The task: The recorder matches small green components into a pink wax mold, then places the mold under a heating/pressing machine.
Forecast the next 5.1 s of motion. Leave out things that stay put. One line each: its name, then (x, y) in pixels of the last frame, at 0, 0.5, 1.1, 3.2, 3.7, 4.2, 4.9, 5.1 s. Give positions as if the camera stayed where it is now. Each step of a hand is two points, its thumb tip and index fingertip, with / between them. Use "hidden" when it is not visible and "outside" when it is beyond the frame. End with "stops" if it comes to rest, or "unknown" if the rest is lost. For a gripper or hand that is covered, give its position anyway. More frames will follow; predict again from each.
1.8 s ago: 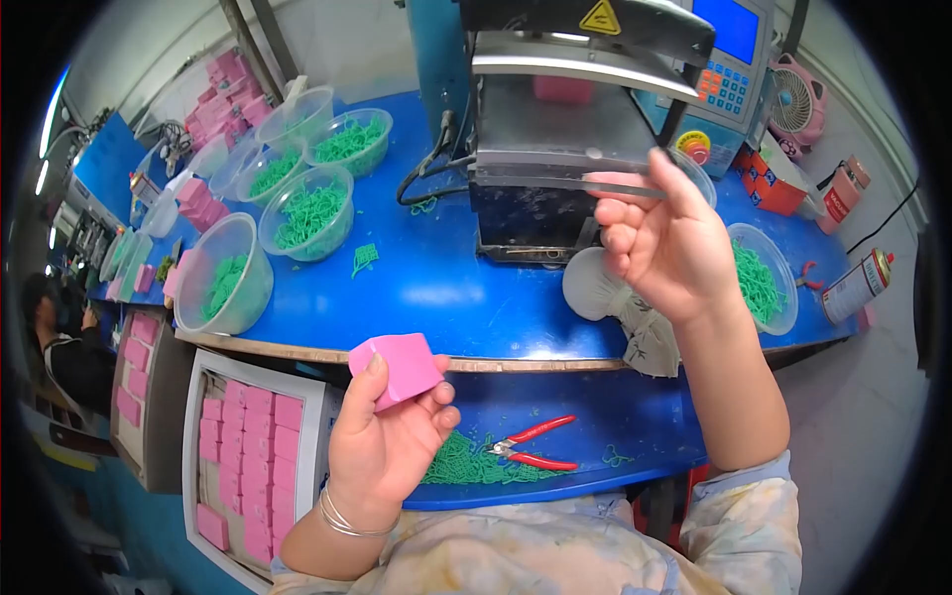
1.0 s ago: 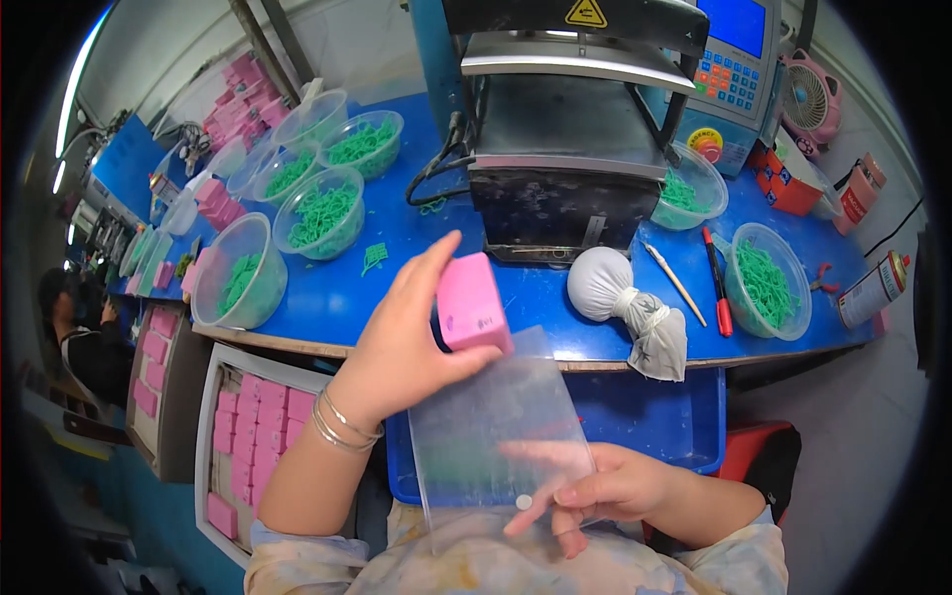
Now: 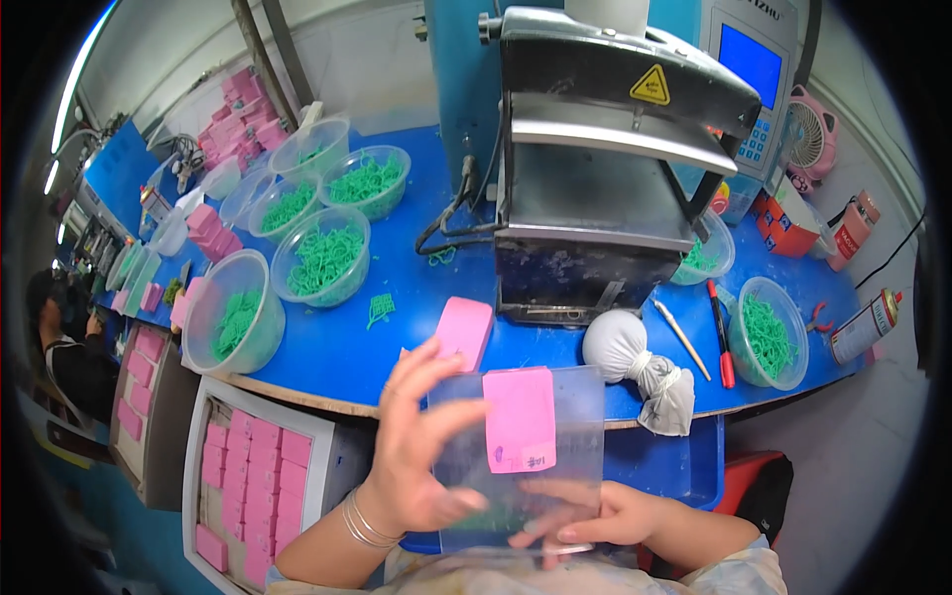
pink rubber mold block: (519, 421) (624, 201) hidden hidden hidden hidden hidden hidden
pink rubber mold block: (464, 333) (483, 361) (482, 401) hidden hidden hidden hidden hidden
pink rubber mold with yellow cavity: hidden hidden hidden (204, 438) (422, 502) (480, 495) (440, 472) (410, 446)
clear acrylic plate: (516, 461) (618, 325) (592, 239) hidden (590, 217) stops
pink and yellow mold insert: hidden hidden hidden hidden hidden (513, 483) (560, 412) (562, 375)
left hand: (496, 473)/(474, 411) (499, 402)/(482, 352) (501, 429)/(463, 372) (219, 441)/(196, 434) (474, 519)/(428, 471) (523, 535)/(499, 479) (411, 456)/(412, 456) (312, 430)/(381, 423)
right hand: (564, 535)/(522, 501) (735, 370)/(642, 314) (705, 254)/(657, 265) unknown

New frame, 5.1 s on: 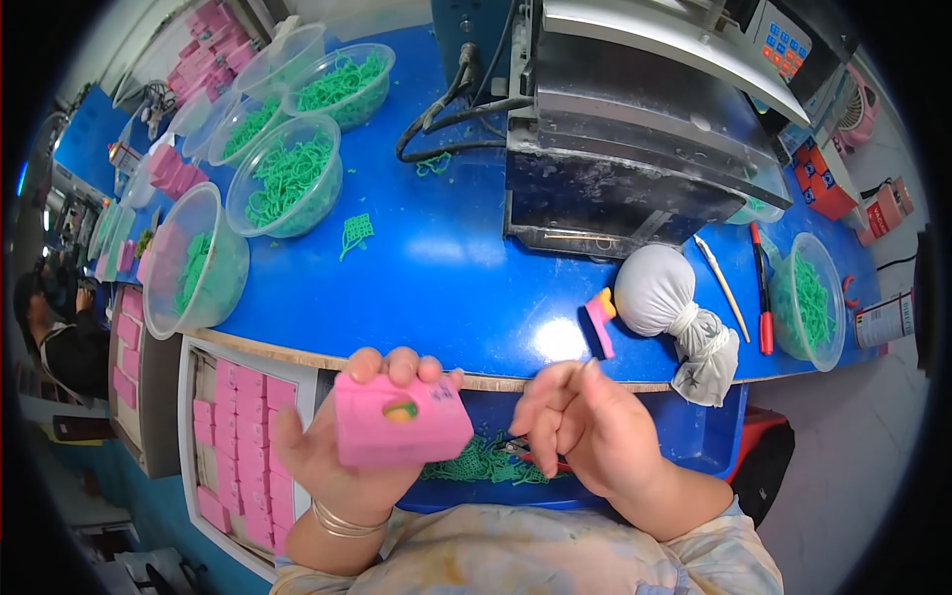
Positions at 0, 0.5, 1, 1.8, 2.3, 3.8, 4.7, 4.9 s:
pink rubber mold with yellow cavity: (402, 419) (523, 474) (505, 448) (456, 456) (454, 467) (478, 454) (470, 455) (456, 450)
left hand: (275, 404)/(363, 389) (532, 513)/(542, 419) (528, 500)/(512, 425) (413, 395)/(480, 390) (389, 363)/(486, 387) (432, 428)/(485, 354) (413, 421)/(475, 358) (427, 468)/(448, 344)
right hand: (590, 357)/(527, 387) (515, 495)/(538, 422) (570, 415)/(519, 421) (489, 501)/(483, 447) (514, 441)/(510, 437) (508, 477)/(489, 445) (515, 454)/(511, 420) (521, 474)/(506, 455)

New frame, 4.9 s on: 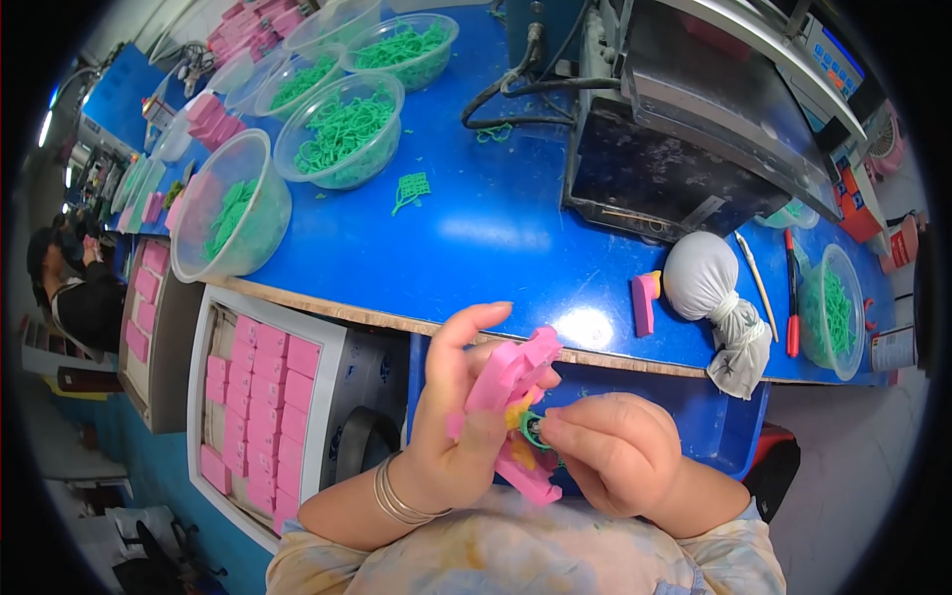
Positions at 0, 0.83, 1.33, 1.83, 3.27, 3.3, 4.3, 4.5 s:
pink rubber mold with yellow cavity: (510, 409) (517, 258) (517, 258) (517, 258) (517, 258) (517, 258) (493, 388) (513, 395)
pink and yellow mold insert: (646, 302) (646, 302) (646, 302) (646, 302) (642, 302) (641, 303) (536, 521) (639, 494)
green wax ring: (533, 430) (574, 359) (543, 411) (536, 385) hidden hidden hidden hidden
left hand: (485, 422)/(498, 307) (516, 368)/(503, 303) (553, 422)/(558, 406) (552, 407)/(562, 389) (328, 70)/(313, 49) (377, 85)/(353, 49) (407, 264)/(541, 313) (498, 341)/(547, 339)
right hand: (556, 447)/(549, 423) (609, 387)/(582, 308) (581, 414)/(594, 311) (563, 414)/(562, 417) (625, 346)/(641, 304) (626, 345)/(642, 302) (534, 504)/(541, 485) (645, 475)/(633, 467)

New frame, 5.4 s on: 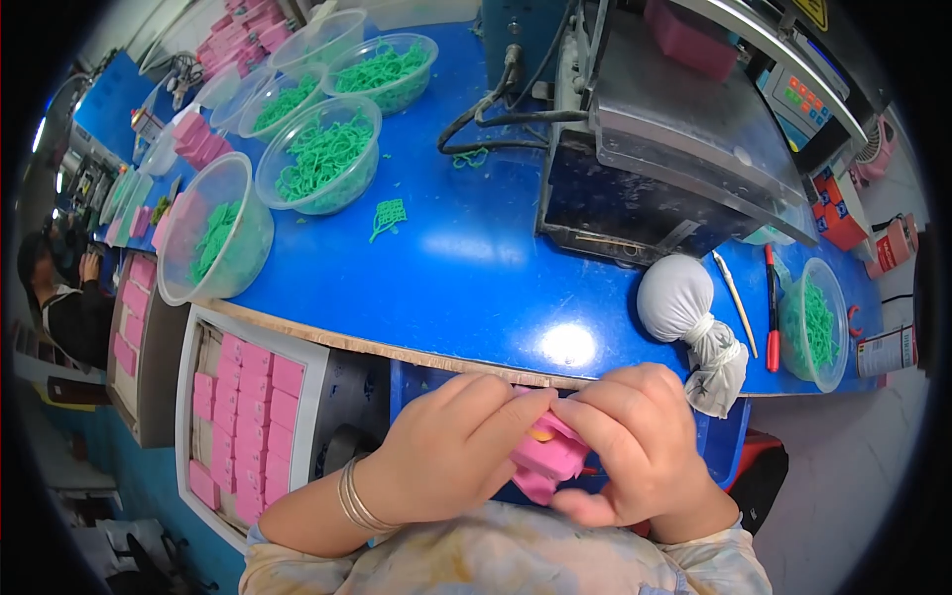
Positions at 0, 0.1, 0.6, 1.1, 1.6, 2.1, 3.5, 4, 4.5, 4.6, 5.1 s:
pink rubber mold block: (690, 42) (690, 42) (690, 42) (690, 42) (690, 42) (690, 42) (690, 42) (690, 42) (690, 42) (690, 42) (678, 265)
pink rubber mold with yellow cavity: (544, 451) (550, 457) (545, 492) (557, 459) (531, 453) (530, 453) (540, 421) (545, 448) (465, 314) (468, 319) (418, 412)
clear acrylic plate: (696, 131) (696, 131) (696, 131) (696, 131) (696, 131) (696, 131) (696, 131) (696, 131) (696, 131) (692, 123) (638, 376)
left hand: (515, 444)/(550, 395) (522, 463)/(548, 411) (545, 505)/(539, 464) (540, 472)/(526, 435) (528, 426)/(524, 390) (529, 425)/(518, 395) (553, 452)/(554, 375) (545, 493)/(564, 409) (466, 378)/(470, 262) (474, 379)/(469, 257) (518, 444)/(297, 246)
right hand: (552, 473)/(571, 412) (536, 486)/(569, 411) (555, 436)/(563, 443) (570, 439)/(557, 405) (523, 456)/(519, 405) (518, 460)/(515, 403) (552, 445)/(577, 397) (553, 476)/(548, 412) (824, 218)/(733, 189) (815, 167)/(739, 158) (707, 476)/(651, 363)

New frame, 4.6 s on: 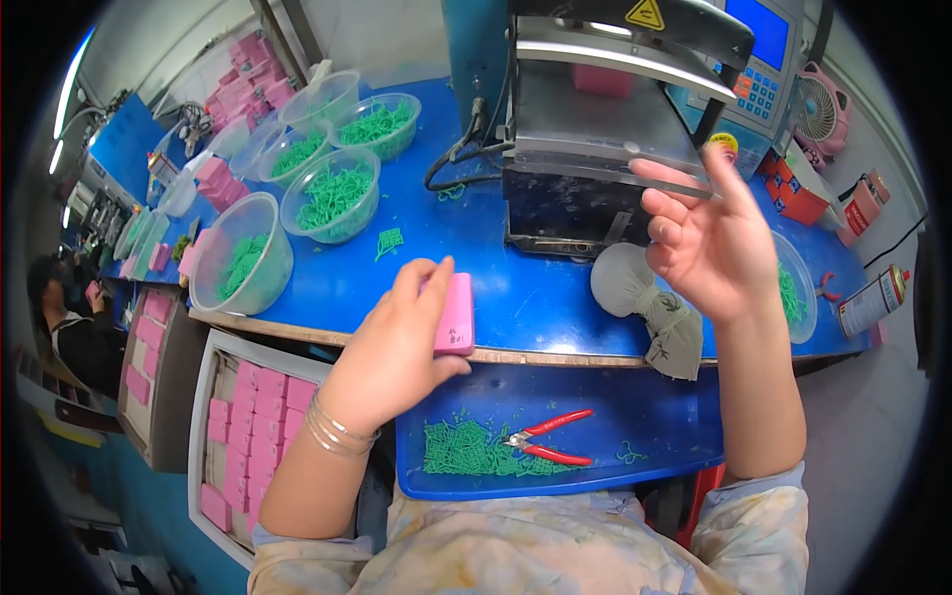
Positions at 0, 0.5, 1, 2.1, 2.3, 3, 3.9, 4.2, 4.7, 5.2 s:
pink rubber mold block: (602, 79) (599, 244) (463, 290) (440, 269) (440, 269) (469, 306) (468, 307) (462, 307) (456, 311) (241, 381)
pink rubber mold with yellow cavity: (452, 314) (406, 318) (428, 285) (568, 405) (559, 396) (646, 151) hidden hidden hidden hidden
clear acrylic plate: (607, 141) (591, 343) (556, 391) (556, 401) (552, 399) (630, 270) (607, 172) (590, 168) (571, 154) (571, 154)
left hand: (464, 371)/(452, 270) (487, 381)/(338, 235) (460, 326)/(412, 235) (556, 428)/(573, 409) (552, 426)/(545, 371) (488, 344)/(452, 280) (489, 346)/(454, 285) (476, 342)/(442, 284) (473, 347)/(437, 285) (269, 392)/(214, 366)
right hand: (719, 147)/(648, 158) (666, 415)/(603, 333) (609, 458)/(562, 396) (566, 474)/(546, 461) (563, 475)/(540, 452) (752, 317)/(652, 252) (715, 182)/(668, 208) (693, 173)/(645, 210) (675, 173)/(638, 219) (541, 369)/(554, 362)

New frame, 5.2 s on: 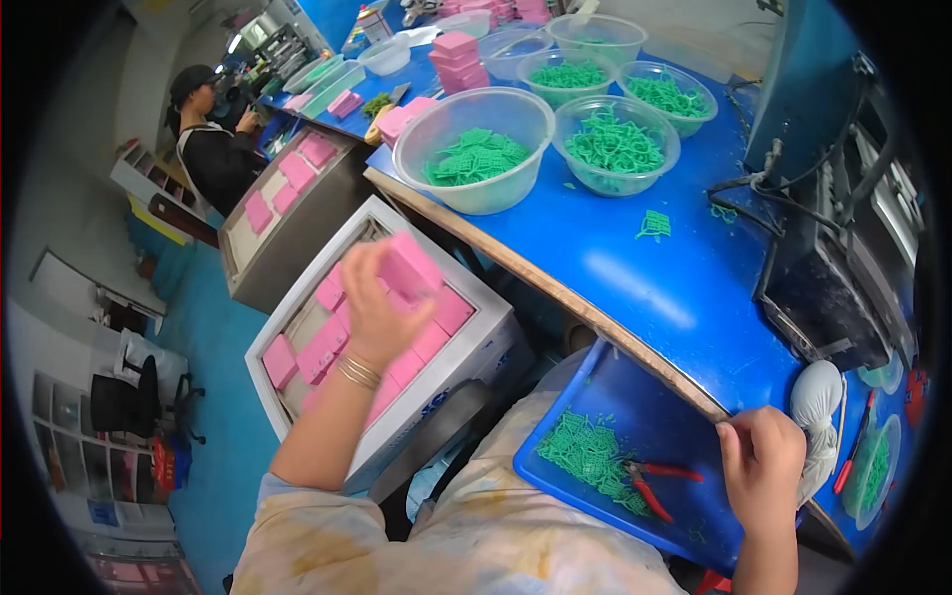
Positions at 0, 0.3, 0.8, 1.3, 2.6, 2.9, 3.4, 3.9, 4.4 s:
pink rubber mold block: (408, 269) (351, 254) hidden hidden hidden hidden hidden hidden hidden
pink rubber mold with yellow cavity: hidden hidden hidden (353, 265) (680, 482) (680, 435) (713, 469) (669, 401) (676, 464)
pink and yellow mold insert: hidden hidden hidden hidden (718, 490) (774, 410) (791, 405) stops
green wax ring: hidden hidden hidden hidden hidden hidden hidden (661, 378) (685, 466)
left hand: (428, 292)/(383, 238) (365, 261)/(336, 236) (343, 264)/(335, 267) (360, 278)/(349, 252) (687, 491)/(684, 475) (646, 407)/(671, 400) (687, 508)/(735, 465) (664, 359)/(709, 355) (673, 393)/(698, 448)
right hand: (723, 430)/(740, 433) (730, 404)/(748, 411) (740, 401)/(753, 415) (729, 404)/(744, 412) (699, 499)/(676, 511) (764, 439)/(725, 437) (715, 484)/(712, 469) (694, 473)/(671, 471) (669, 504)/(707, 446)

